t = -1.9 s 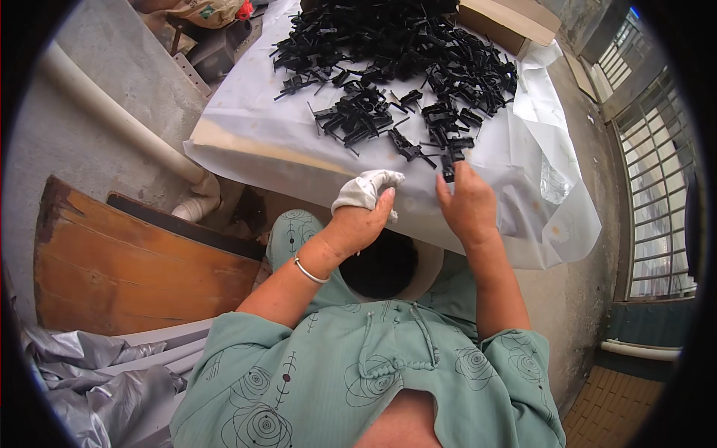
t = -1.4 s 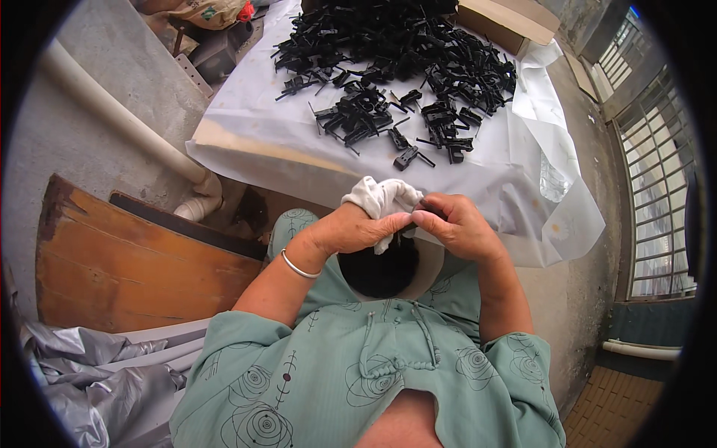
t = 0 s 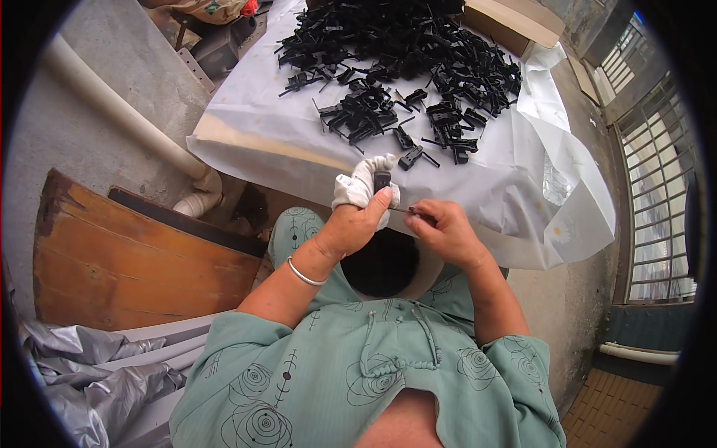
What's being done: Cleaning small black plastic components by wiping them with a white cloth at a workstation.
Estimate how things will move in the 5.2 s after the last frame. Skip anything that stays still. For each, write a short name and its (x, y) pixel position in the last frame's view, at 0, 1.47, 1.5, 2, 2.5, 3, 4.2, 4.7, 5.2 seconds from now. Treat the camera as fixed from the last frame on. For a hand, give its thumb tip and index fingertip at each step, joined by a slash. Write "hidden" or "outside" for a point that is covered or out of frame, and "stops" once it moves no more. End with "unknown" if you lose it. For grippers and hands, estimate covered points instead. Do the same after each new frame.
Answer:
white cloth: (358, 186) (366, 188) (367, 188) (368, 196) (364, 191) (373, 194) (362, 183) (370, 183) (370, 192)
black plastic component: (411, 158) (401, 179) (401, 180) (403, 189) (392, 185) (400, 193) hidden hidden hidden
black plastic component: (402, 138) (402, 138) (402, 138) (402, 138) (402, 138) (402, 138) (407, 203) (411, 184) (409, 191)
left hand: (392, 192)/(392, 169) (403, 194)/(397, 167) (404, 193)/(399, 167) (403, 203)/(405, 182) (399, 192)/(396, 164) (399, 202)/(411, 183) (387, 185)/(398, 164) (409, 186)/(412, 165) (408, 205)/(410, 183)
right hand: (408, 219)/(410, 217) (402, 210)/(414, 218) (402, 210)/(415, 215) (413, 195)/(417, 204) (409, 196)/(408, 201) (403, 208)/(410, 212) (414, 210)/(423, 197) (399, 222)/(404, 204) (413, 194)/(422, 206)

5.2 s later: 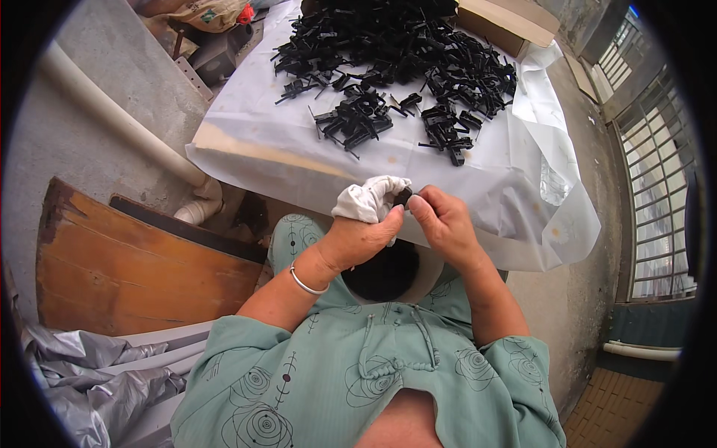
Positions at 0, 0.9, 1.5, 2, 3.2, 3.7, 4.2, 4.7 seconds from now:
white cloth: (365, 198) (377, 201) (378, 215) (371, 194) (390, 169) (372, 121) (380, 167) (379, 197)
black plastic component: (456, 157) (456, 157) (456, 157) (451, 156) (421, 164) (404, 117) (409, 169) (408, 199)
left hand: (403, 210)/(405, 188) (406, 214)/(420, 195) (400, 221)/(407, 203) (402, 198)/(408, 179) (421, 173)/(428, 150) (400, 118)/(404, 106) (397, 179)/(416, 156) (411, 213)/(421, 192)
right hand: (408, 199)/(418, 211) (413, 214)/(417, 203) (404, 211)/(404, 222) (442, 177)/(448, 177) (424, 162)/(427, 176) (426, 156)/(426, 148) (415, 193)/(421, 183) (418, 191)/(424, 194)

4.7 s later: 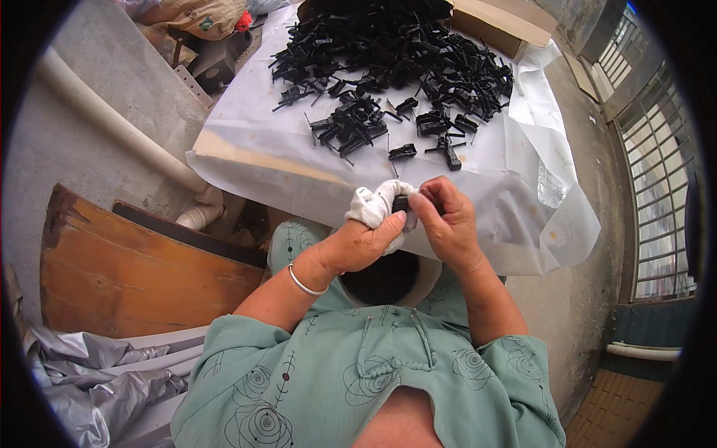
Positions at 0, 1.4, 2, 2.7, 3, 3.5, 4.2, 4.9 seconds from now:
white cloth: (373, 204) (352, 215) (370, 182) (372, 199) (363, 177) (378, 196) (379, 198) (384, 207)
black plastic component: (400, 206) (374, 209) hidden hidden hidden hidden hidden hidden
black plastic component: (402, 152) (402, 152) (406, 183) (403, 192) (389, 172) (407, 196) (405, 200) (411, 203)
left hand: (404, 220)/(415, 198) (380, 220)/(383, 197) (404, 194)/(408, 177) (406, 199)/(409, 178) (396, 182)/(398, 164) (404, 206)/(415, 182) (406, 212)/(417, 193) (410, 216)/(415, 198)
right hand: (412, 197)/(418, 200) (384, 207)/(395, 219) (408, 195)/(416, 197) (407, 190)/(404, 207) (415, 206)/(418, 203) (414, 200)/(420, 197) (413, 208)/(415, 213) (408, 206)/(411, 223)

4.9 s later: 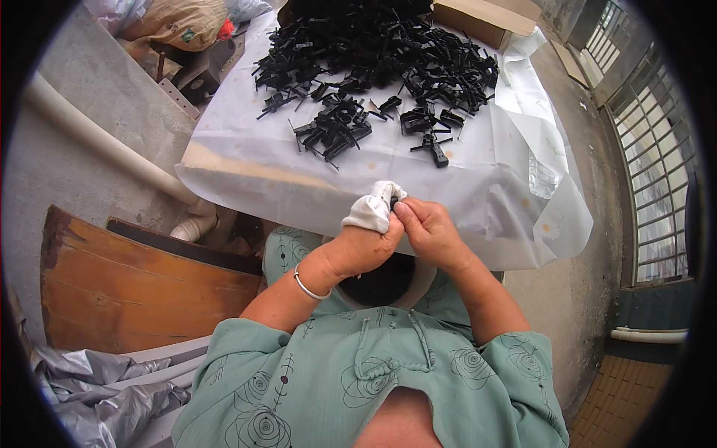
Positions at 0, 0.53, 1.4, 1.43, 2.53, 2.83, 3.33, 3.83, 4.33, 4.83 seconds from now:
white cloth: (371, 208) (359, 196) (353, 189) (353, 189) (345, 190) (350, 195) (356, 200) (349, 211) (341, 199) (341, 190)
black plastic component: (438, 155) (425, 162) (393, 196) (393, 195) (372, 183) (375, 195) (378, 196) hidden hidden hidden
black plastic component: hidden (421, 143) (421, 143) (421, 143) (421, 143) (421, 143) (421, 143) (421, 143) (405, 144) (400, 172)
left hand: (397, 216)/(402, 198) (390, 203)/(396, 193) (391, 192)/(399, 181) (390, 192)/(396, 180) (384, 192)/(380, 169) (379, 197)/(386, 177) (384, 207)/(392, 190) (383, 221)/(387, 200) (373, 200)/(374, 188) (376, 191)/(376, 170)
right hand: (395, 206)/(400, 223) (428, 169)/(438, 163) (399, 221)/(397, 194) (397, 221)/(399, 191) (399, 201)/(400, 205) (397, 207)/(400, 198) (391, 205)/(398, 214) (413, 162)/(429, 168) (415, 152)/(417, 141) (403, 181)/(397, 166)

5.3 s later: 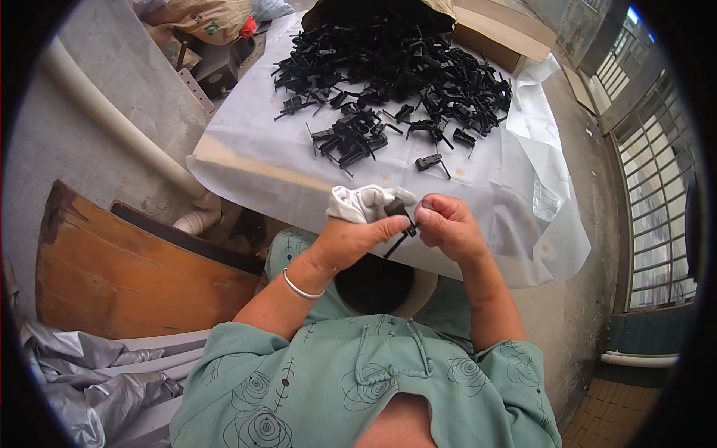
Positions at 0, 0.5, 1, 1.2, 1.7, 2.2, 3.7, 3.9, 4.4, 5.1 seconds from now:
white cloth: (361, 203) (357, 204) (357, 212) (360, 216) (358, 203) (367, 213) (358, 217) (356, 217) (358, 211) (343, 227)
black plastic component: (400, 214) (394, 203) (389, 204) (388, 210) (380, 202) (388, 212) hidden hidden hidden hidden
black plastic component: (428, 162) (428, 162) (428, 162) (428, 162) (428, 162) (428, 162) (390, 210) (388, 211) (386, 215) (365, 223)
left hand: (402, 220)/(404, 202) (398, 206)/(394, 194) (391, 216)/(391, 195) (389, 217)/(392, 197) (387, 209)/(395, 187) (392, 224)/(402, 203) (390, 220)/(390, 196) (388, 218)/(388, 196) (382, 220)/(397, 199) (365, 234)/(368, 210)
right hand: (418, 214)/(417, 219) (388, 226)/(397, 218) (396, 209)/(407, 220) (395, 211)/(396, 226) (406, 224)/(405, 215) (399, 216)/(404, 223) (395, 212)/(401, 223) (394, 210)/(396, 224) (395, 213)/(398, 209) (371, 222)/(382, 233)

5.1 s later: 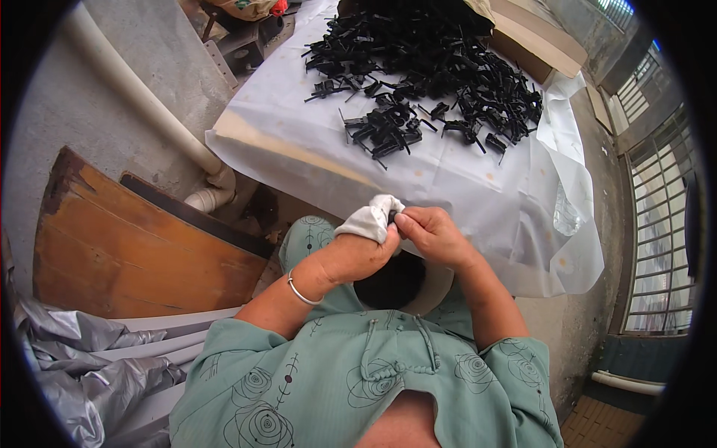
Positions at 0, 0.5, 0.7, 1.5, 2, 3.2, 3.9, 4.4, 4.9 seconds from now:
white cloth: (369, 220) (344, 178) (369, 182) (371, 196) (375, 206) (374, 201) (379, 208) (361, 205) (385, 185)
black plastic component: (385, 149) (398, 166) (412, 190) (406, 192) (403, 196) (398, 199) (401, 200) hidden hidden
black plastic component: hidden (398, 145) (398, 145) (398, 145) (398, 145) (398, 145) (398, 145) (416, 151) (428, 179)
left hand: (391, 228)/(396, 204) (378, 176)/(374, 155) (400, 188)/(397, 168) (407, 202)/(408, 181) (399, 209)/(402, 188) (401, 212)/(412, 196) (403, 216)/(409, 199) (392, 210)/(399, 201) (411, 180)/(419, 172)
right hand: (398, 216)/(406, 229) (403, 190)/(411, 189) (412, 213)/(419, 213) (413, 195)/(415, 208) (402, 196)/(397, 216) (406, 206)/(410, 219) (404, 206)/(409, 225) (423, 162)/(432, 165) (421, 214)/(428, 216)

